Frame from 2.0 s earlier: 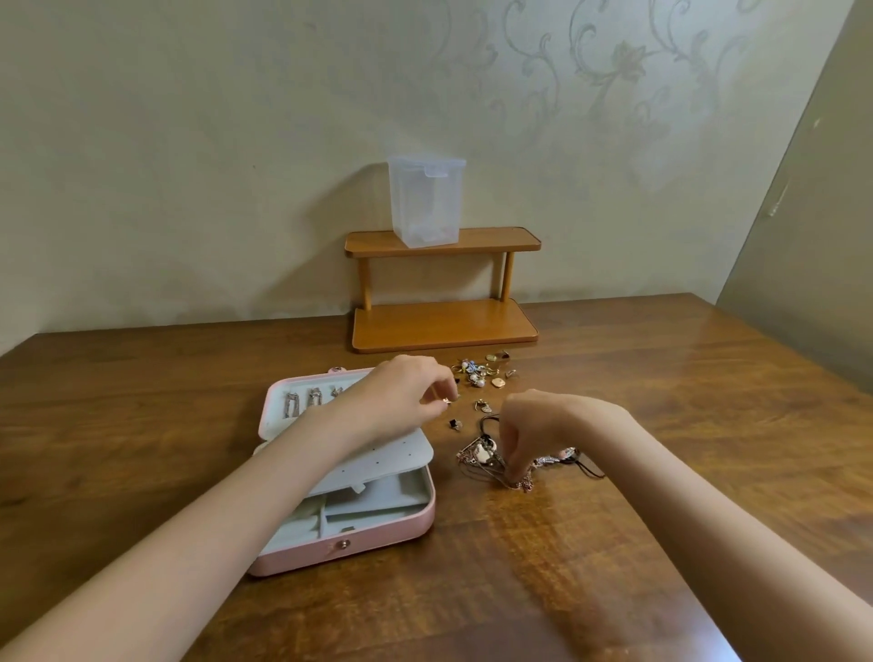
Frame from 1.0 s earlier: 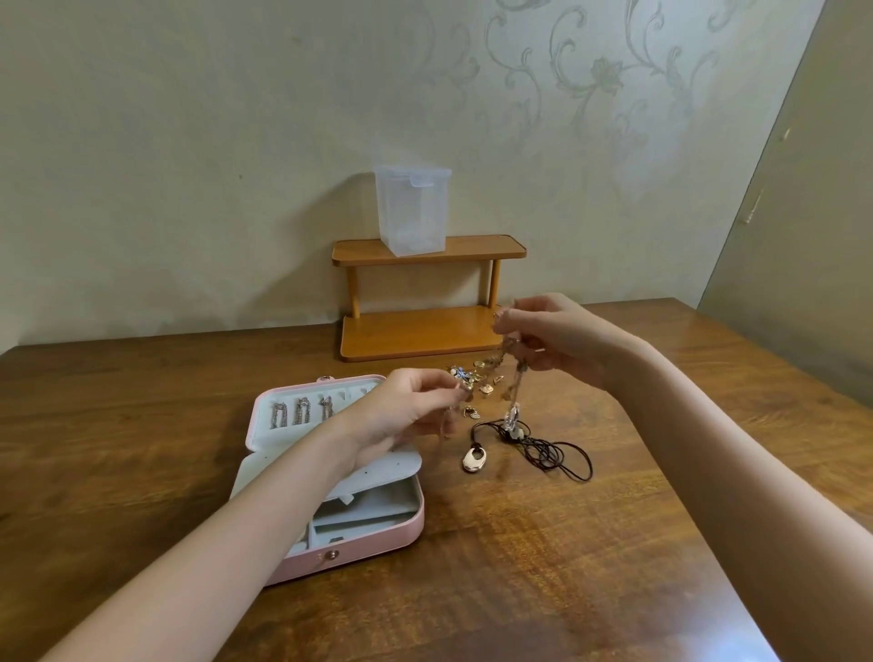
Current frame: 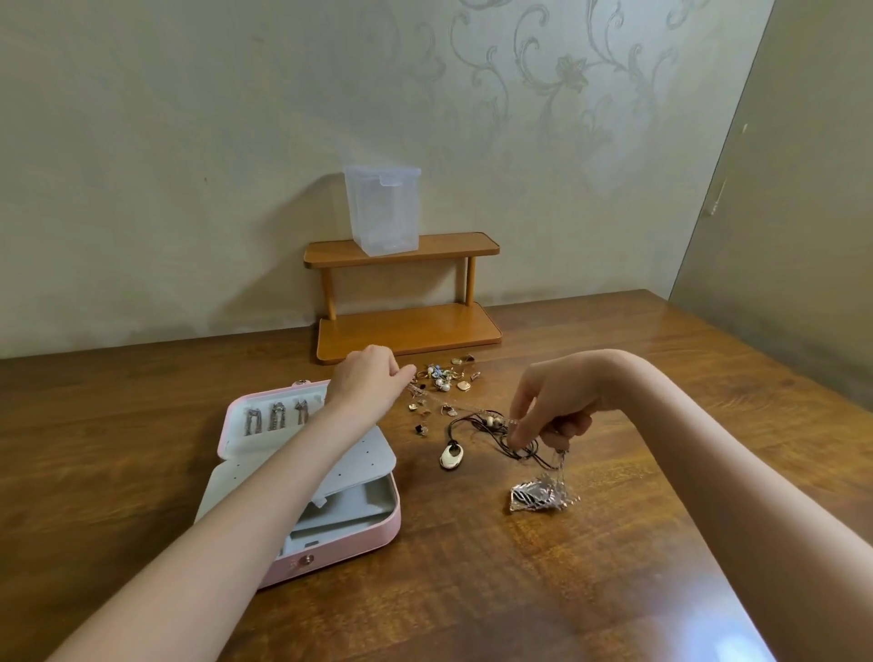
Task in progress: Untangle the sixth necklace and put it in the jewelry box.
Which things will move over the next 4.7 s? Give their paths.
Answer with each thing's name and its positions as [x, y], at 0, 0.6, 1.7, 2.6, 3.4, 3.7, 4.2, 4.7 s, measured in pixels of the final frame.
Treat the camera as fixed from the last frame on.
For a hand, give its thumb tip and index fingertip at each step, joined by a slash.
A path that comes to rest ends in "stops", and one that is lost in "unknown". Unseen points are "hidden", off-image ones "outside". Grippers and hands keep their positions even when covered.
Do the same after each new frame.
silver chain necklace with feather pendant: [542, 493] [531, 476] [461, 487] [448, 468] [448, 478] stops
left hand: [412, 358]/[399, 384] [449, 417]/[461, 407] [478, 417]/[488, 419] [433, 402]/[429, 391] [448, 424]/[438, 385] [445, 425]/[430, 388] [443, 438]/[434, 405] [449, 432]/[428, 397]
right hand: [513, 442]/[520, 450] [474, 347]/[470, 370] [489, 387]/[483, 390] [460, 409]/[466, 414] [441, 418]/[441, 421] [440, 421]/[445, 427] [446, 428]/[445, 432] [442, 435]/[433, 418]

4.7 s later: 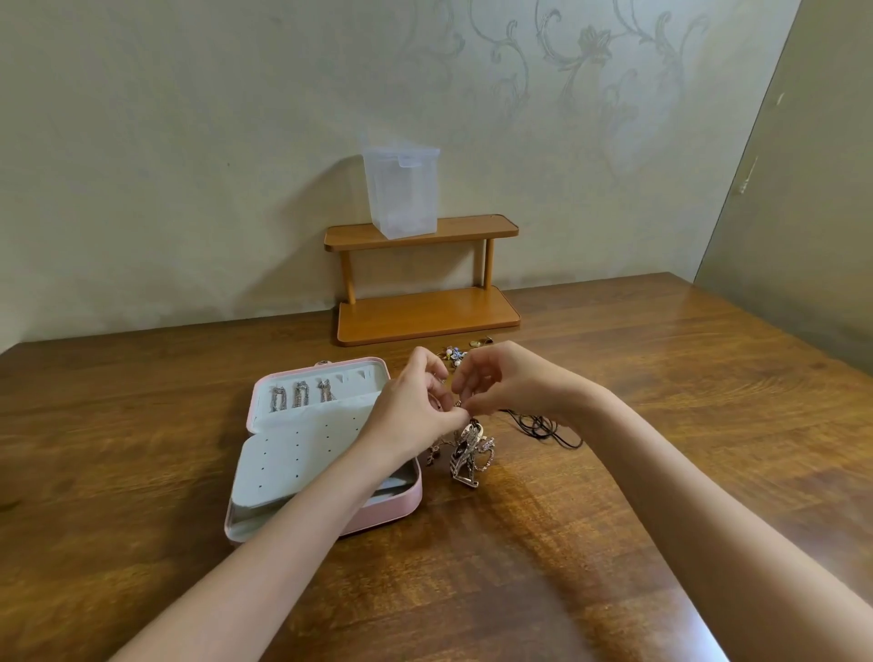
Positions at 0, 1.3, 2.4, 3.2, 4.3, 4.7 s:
left hand: [468, 409]/[448, 375] [451, 393]/[441, 371] [455, 405]/[452, 396] [450, 403]/[450, 406] [465, 412]/[462, 378] [465, 406]/[461, 398]
right hand: [462, 412]/[453, 396] [459, 392]/[462, 366] [445, 404]/[441, 366] [449, 409]/[436, 368] [460, 412]/[445, 389] [459, 411]/[451, 382]

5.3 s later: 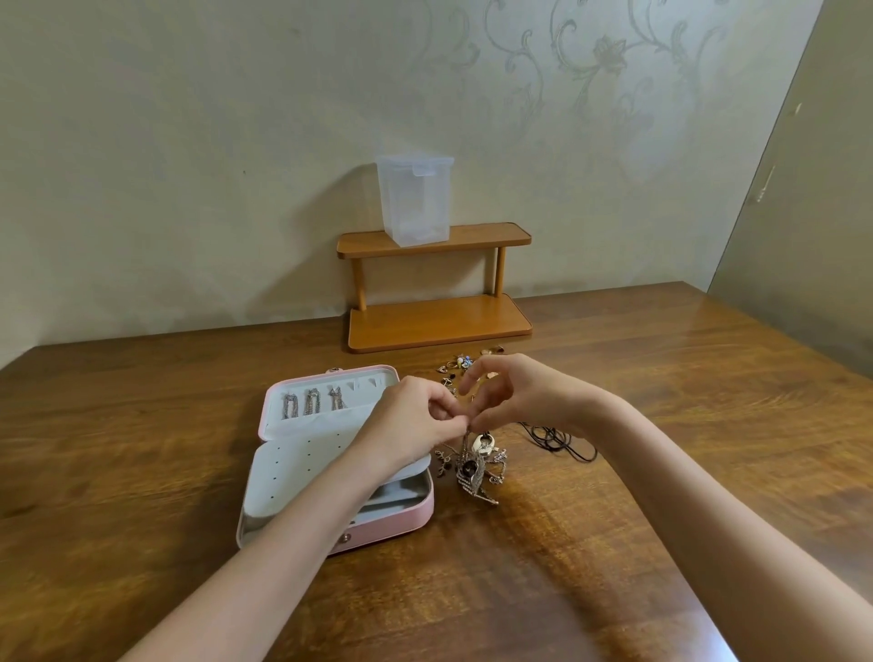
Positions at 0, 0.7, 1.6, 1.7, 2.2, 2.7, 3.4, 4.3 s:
silver chain necklace with feather pendant: [473, 468] [473, 469] [470, 460] [470, 460] [471, 463] [475, 464] [481, 470] [486, 443]
left hand: [473, 418]/[471, 419] [466, 420]/[468, 423] [463, 397]/[464, 396] [462, 398]/[462, 401] [469, 398]/[468, 406] [478, 410]/[483, 422] [468, 418]/[468, 411] [470, 386]/[479, 378]
right hand: [472, 430]/[457, 395] [468, 421]/[464, 388] [466, 403]/[465, 413] [463, 411]/[464, 417] [465, 407]/[469, 415] [469, 404]/[473, 405] [484, 439]/[490, 445] [481, 401]/[489, 402]

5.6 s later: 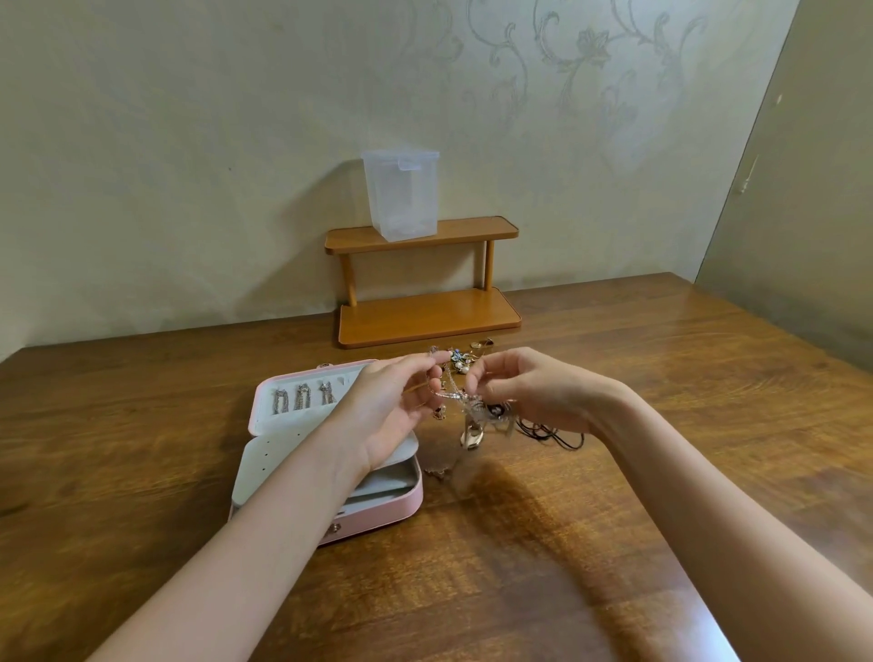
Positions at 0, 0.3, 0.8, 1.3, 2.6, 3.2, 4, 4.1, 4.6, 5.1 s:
silver chain necklace with feather pendant: [479, 410] [481, 395] [462, 389] [464, 372] [490, 473] [497, 468] [485, 461] [487, 461] [528, 442] [535, 444]
left hand: [437, 362]/[454, 353] [447, 370]/[458, 360] [459, 392]/[437, 344] [447, 396]/[441, 335] [443, 388]/[460, 359] [461, 394]/[482, 362] [480, 405]/[485, 414] [478, 416]/[477, 424] [462, 367]/[463, 378] [443, 344]/[461, 358]
right hand: [472, 399]/[467, 398] [459, 372]/[458, 382] [478, 397]/[463, 375] [497, 363]/[484, 349] [479, 372]/[474, 378] [482, 359]/[481, 361] [486, 364]/[488, 362] [488, 350]/[491, 349] [489, 339]/[484, 341] [477, 355]/[471, 363]

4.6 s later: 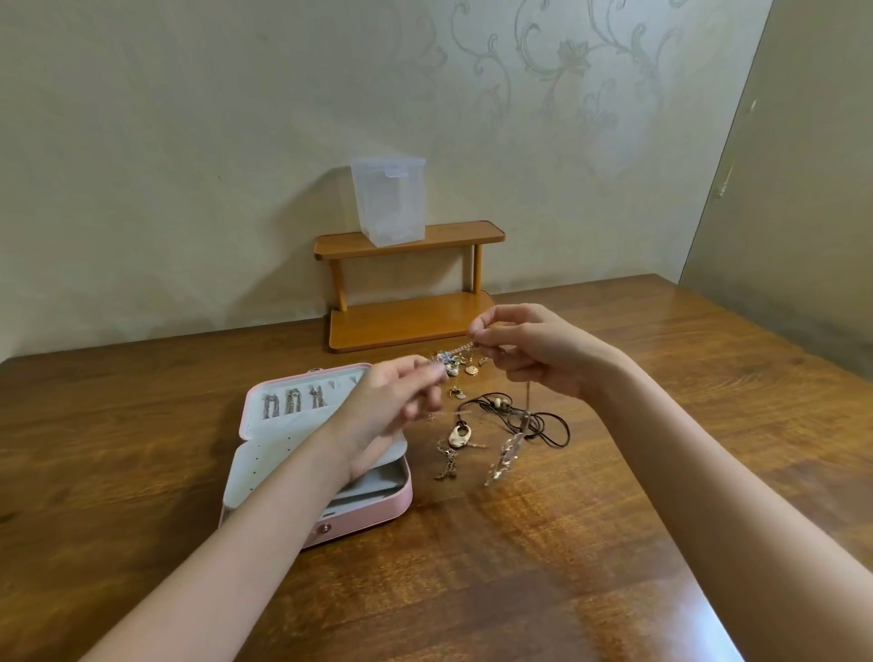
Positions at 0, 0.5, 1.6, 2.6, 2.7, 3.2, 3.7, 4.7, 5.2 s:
left hand: [448, 368]/[450, 379] [429, 346]/[447, 359] [439, 362]/[443, 356] [450, 393]/[448, 392] [450, 398]/[447, 392] [446, 396]/[427, 366] [441, 388]/[426, 367] [446, 389]/[447, 383] [432, 395]/[432, 394]
right hand: [474, 341]/[470, 342] [463, 356]/[457, 364] [450, 351]/[448, 362] [446, 391]/[452, 396] [452, 394]/[461, 402] [443, 384]/[456, 395] [445, 384]/[448, 386] [445, 383]/[449, 362] [446, 388]/[447, 358]

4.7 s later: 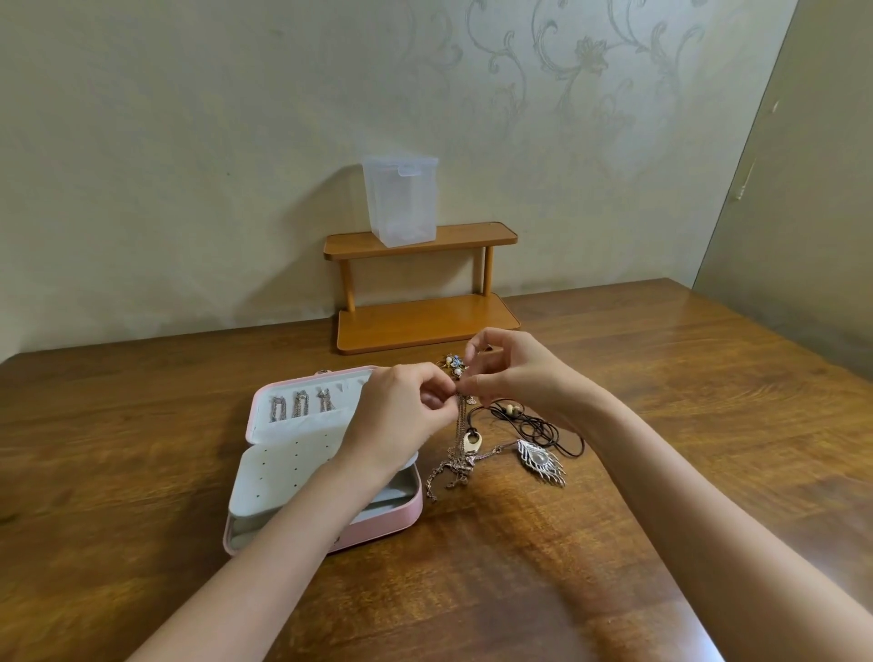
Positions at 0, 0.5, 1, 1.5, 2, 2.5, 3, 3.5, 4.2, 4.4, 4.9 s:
silver chain necklace with feather pendant: [527, 456] [526, 456] [528, 455] [526, 458] [528, 457] [528, 457] [530, 457] [501, 435] [491, 408] [499, 409] [482, 346]
left hand: [459, 396]/[459, 389] [444, 401]/[444, 401] [448, 392]/[442, 393] [465, 387]/[456, 381] [420, 373]/[435, 383] [446, 357]/[436, 348] [492, 376]/[457, 407] [464, 333]/[457, 374] [519, 426]/[475, 399] [486, 475]/[456, 374] [444, 322]/[461, 314]
right hand: [458, 390]/[463, 368] [459, 394]/[460, 364] [467, 361]/[473, 357] [478, 369]/[483, 360] [489, 391]/[483, 385] [480, 383]/[491, 397] [493, 384]/[497, 401] [514, 349]/[498, 340] [525, 339]/[504, 341] [546, 330]/[523, 326] [540, 332]/[520, 299]

